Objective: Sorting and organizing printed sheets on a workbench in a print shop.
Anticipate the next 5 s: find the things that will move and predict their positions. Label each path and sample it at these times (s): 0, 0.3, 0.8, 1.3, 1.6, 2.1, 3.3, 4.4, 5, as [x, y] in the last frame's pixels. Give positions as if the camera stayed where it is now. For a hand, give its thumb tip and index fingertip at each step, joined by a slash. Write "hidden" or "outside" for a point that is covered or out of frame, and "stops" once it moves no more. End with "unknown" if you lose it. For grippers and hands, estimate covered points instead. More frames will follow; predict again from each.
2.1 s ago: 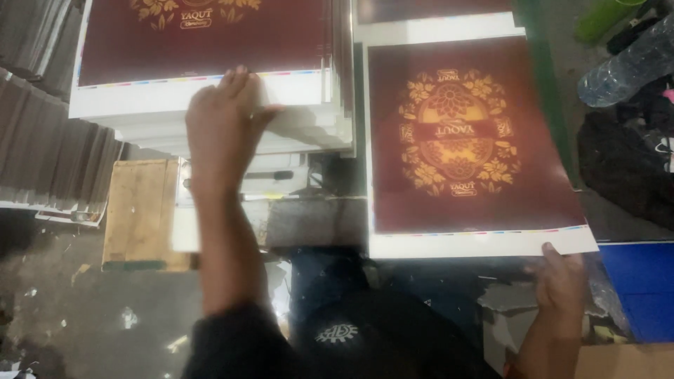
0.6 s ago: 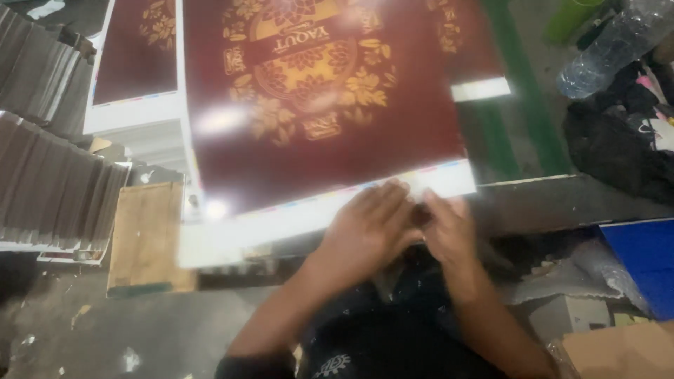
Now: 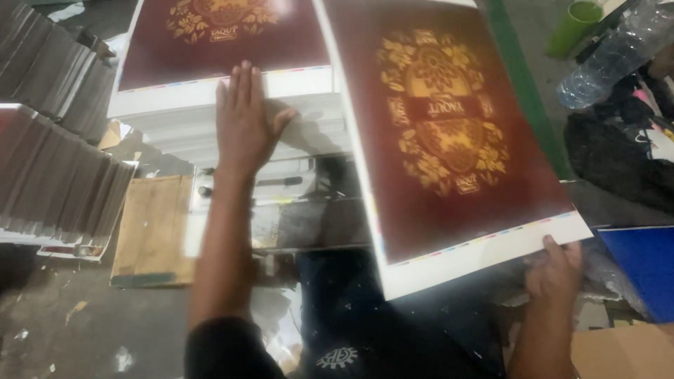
maroon and gold printed sheet: [442, 121] [465, 134] [441, 89] [443, 48] [443, 48] hidden hidden hidden hidden
maroon and gold printed sheet: [223, 37] [223, 37] [216, 39] [259, 39] [351, 58] [446, 102] [434, 75] hidden hidden
maroon and gold printed sheet: hidden hidden hidden [123, 43] [123, 43] [123, 43] [198, 36] [444, 104] [462, 119]
maroon and gold printed sheet: hidden hidden hidden hidden hidden hidden hidden [213, 34] [220, 49]
left hand: [293, 108]/[254, 68] [283, 106]/[260, 84] [263, 90]/[251, 82] [310, 116]/[306, 106] [422, 203]/[419, 175] [299, 114]/[267, 74] [244, 61]/[247, 69] [282, 105]/[244, 65] [260, 75]/[259, 79]
right hand: [546, 236]/[557, 217] [558, 239]/[575, 221] [521, 155]/[532, 142] [471, 174]/[474, 159] [450, 174]/[440, 167] [530, 216]/[540, 195] [488, 176]/[502, 167] [546, 222]/[549, 200] [545, 235]/[551, 219]

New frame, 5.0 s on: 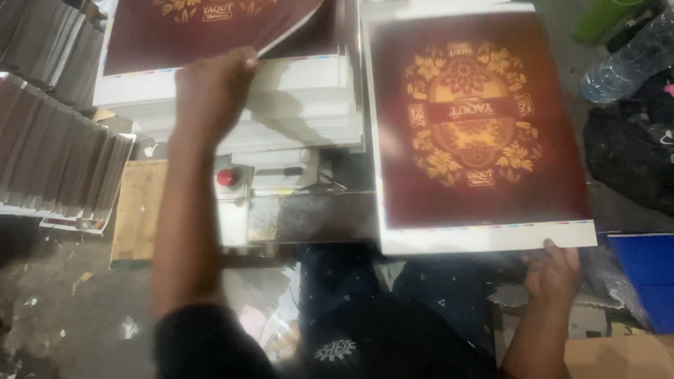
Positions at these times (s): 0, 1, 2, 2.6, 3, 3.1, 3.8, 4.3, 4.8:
maroon and gold printed sheet: [472, 121] [431, 23] [431, 23] hidden hidden hidden hidden hidden hidden
maroon and gold printed sheet: [211, 32] outside [462, 94] [444, 72] [445, 32] [445, 32] [445, 32] [445, 32] hidden
maroon and gold printed sheet: hidden hidden [209, 24] [203, 23] [216, 10] [252, 18] [446, 81] [454, 132] [441, 81]
maroon and gold printed sheet: hidden hidden hidden hidden hidden [91, 30] [91, 30] [207, 20] [204, 17]
left hand: [255, 62]/[254, 65] [270, 91]/[260, 95] [285, 121]/[244, 87] [259, 93]/[248, 87] [274, 79]/[266, 82] [337, 116]/[320, 112] [306, 116]/[283, 76] [272, 94]/[262, 82] [245, 64]/[249, 62]
right hand: [546, 240]/[554, 223] [477, 149]/[482, 138] [541, 223]/[546, 208] [511, 160]/[514, 155] [494, 166]/[500, 156] [474, 170]/[474, 157] [537, 209]/[544, 188] [541, 229]/[544, 216] [519, 158]/[518, 153]

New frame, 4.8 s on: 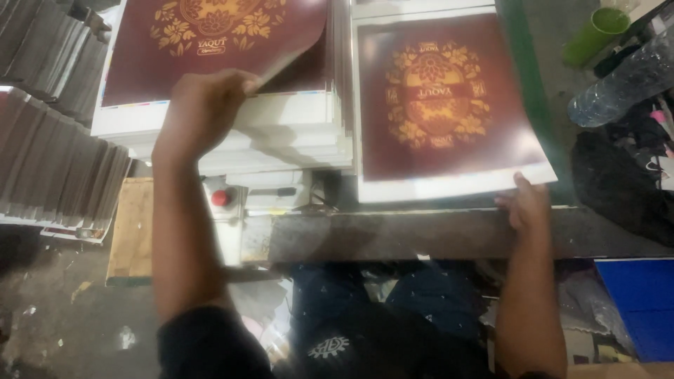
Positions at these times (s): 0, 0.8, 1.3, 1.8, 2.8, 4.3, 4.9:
maroon and gold printed sheet: [440, 100] [480, 52] [480, 52] [480, 52] hidden hidden hidden
maroon and gold printed sheet: [213, 44] [324, 78] [431, 109] [458, 139] [482, 66] hidden hidden
maroon and gold printed sheet: hidden [147, 57] [147, 57] [217, 49] [325, 82] [446, 114] [424, 34]
maroon and gold printed sheet: hidden hidden hidden hidden [143, 66] [209, 55] [324, 79]
left hand: [250, 85]/[254, 83] [419, 204]/[421, 182] [293, 132]/[279, 97] [261, 92]/[261, 90] [428, 213]/[414, 192] [254, 76]/[255, 89] [410, 205]/[404, 182]
right hand: [517, 175]/[516, 171] [447, 177]/[435, 158] [529, 223]/[534, 205] [548, 232]/[553, 218] [453, 195]/[439, 191] [527, 196]/[531, 185] [438, 198]/[431, 181]

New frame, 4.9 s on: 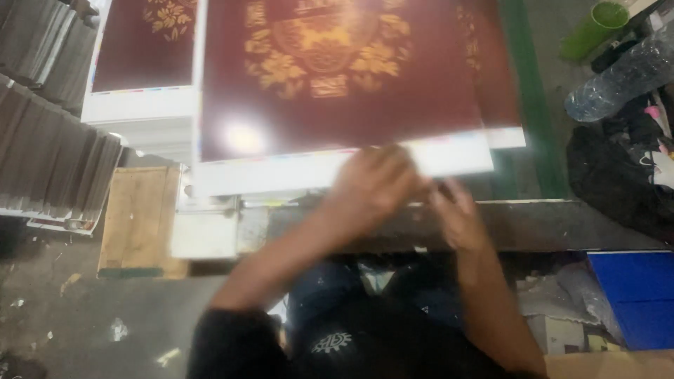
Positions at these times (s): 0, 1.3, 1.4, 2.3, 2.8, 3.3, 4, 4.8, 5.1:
maroon and gold printed sheet: [332, 63] [452, 141] [450, 134] [472, 62] [472, 62] [472, 62] hidden hidden hidden
maroon and gold printed sheet: [145, 47] [206, 42] [207, 42] [312, 73] [397, 102] [462, 143] [448, 98] hidden hidden
maroon and gold printed sheet: hidden hidden hidden [134, 53] [134, 53] [218, 43] [251, 57] [360, 78] [418, 103]
left hand: [412, 196]/[407, 173] [259, 65]/[261, 71] [256, 63]/[259, 75] [409, 198]/[396, 182] [281, 122]/[266, 89] [261, 100]/[252, 88] [313, 113]/[304, 117] [408, 216]/[392, 186] [282, 126]/[256, 98]
right hand: [437, 191]/[429, 174] [519, 244]/[526, 235] [514, 234]/[519, 222] [437, 201]/[422, 181] [502, 213]/[503, 201] [543, 254]/[547, 240] [513, 180]/[514, 176] [458, 193]/[456, 177] [509, 226]/[515, 205]

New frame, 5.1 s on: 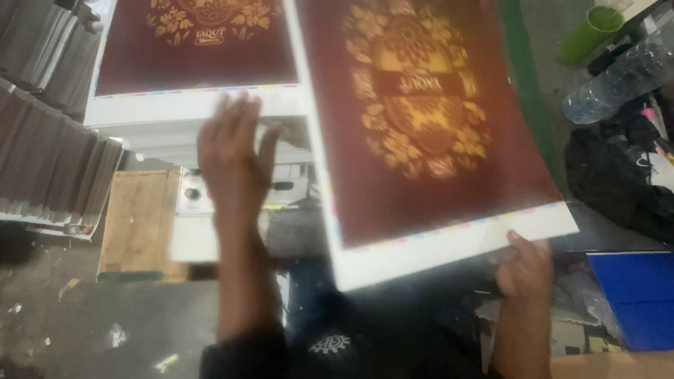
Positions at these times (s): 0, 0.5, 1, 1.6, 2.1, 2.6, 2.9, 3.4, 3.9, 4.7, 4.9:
maroon and gold printed sheet: [421, 111] [463, 143] [449, 110] [439, 57] [439, 57] hidden hidden hidden hidden hidden hidden
maroon and gold printed sheet: [195, 44] [195, 44] [232, 40] [210, 44] [347, 57] [451, 92] [476, 114] [449, 102] [442, 56] hidden hidden
maroon and gold printed sheet: hidden hidden hidden hidden [177, 95] [248, 54] [257, 48] [247, 56] [252, 45] [434, 86] [454, 113]
left hand: [284, 132]/[258, 104] [301, 121]/[262, 83] [290, 116]/[271, 89] [238, 70]/[229, 89] [384, 176]/[369, 169] [353, 175]/[340, 145] [281, 133]/[273, 115] [260, 126]/[258, 120] [282, 139]/[278, 134] [311, 131]/[289, 97] [304, 121]/[268, 78]
right hand: [510, 231]/[516, 210] [532, 254]/[540, 237] [509, 199]/[515, 190] [498, 213]/[499, 200] [426, 202]/[421, 173] [531, 226]/[546, 202] [545, 249]/[556, 229] [515, 198]/[524, 186] [483, 168]/[495, 159] [505, 213]/[510, 194] [520, 234]/[526, 216]

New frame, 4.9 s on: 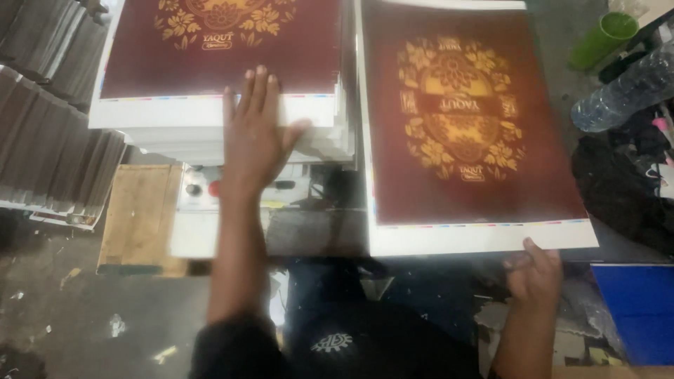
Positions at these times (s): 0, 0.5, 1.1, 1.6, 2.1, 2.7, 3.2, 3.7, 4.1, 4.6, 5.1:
maroon and gold printed sheet: [463, 118] [457, 118] [462, 74] [462, 74] hidden hidden hidden hidden hidden hidden hidden
maroon and gold printed sheet: [221, 44] [230, 55] [264, 67] [371, 90] [462, 124] [456, 124] [452, 86] [452, 86] [452, 86] [452, 86] hidden
maroon and gold printed sheet: hidden hidden [118, 46] [118, 46] [118, 46] [232, 53] [226, 53] [353, 79] [419, 98] [484, 131] [458, 106]
maroon and gold printed sheet: hidden hidden hidden hidden hidden hidden hidden [151, 41] [151, 41] [151, 41] [233, 37]
left hand: [308, 121]/[273, 77] [300, 126]/[288, 108] [351, 164]/[334, 155] [412, 241]/[398, 197] [322, 149]/[282, 100] [299, 117]/[290, 102] [292, 104]/[281, 108] [436, 226]/[428, 197] [324, 155]/[302, 119] [305, 114]/[291, 92] [285, 80]/[287, 84]
right hand: [527, 239]/[534, 220] [509, 215]/[515, 203] [459, 200]/[462, 183] [474, 196]/[475, 178] [538, 247]/[550, 224] [529, 222]/[536, 207] [516, 192]/[527, 181] [444, 202]/[440, 179] [512, 222]/[514, 206] [552, 260]/[564, 243] [525, 194]/[529, 185]

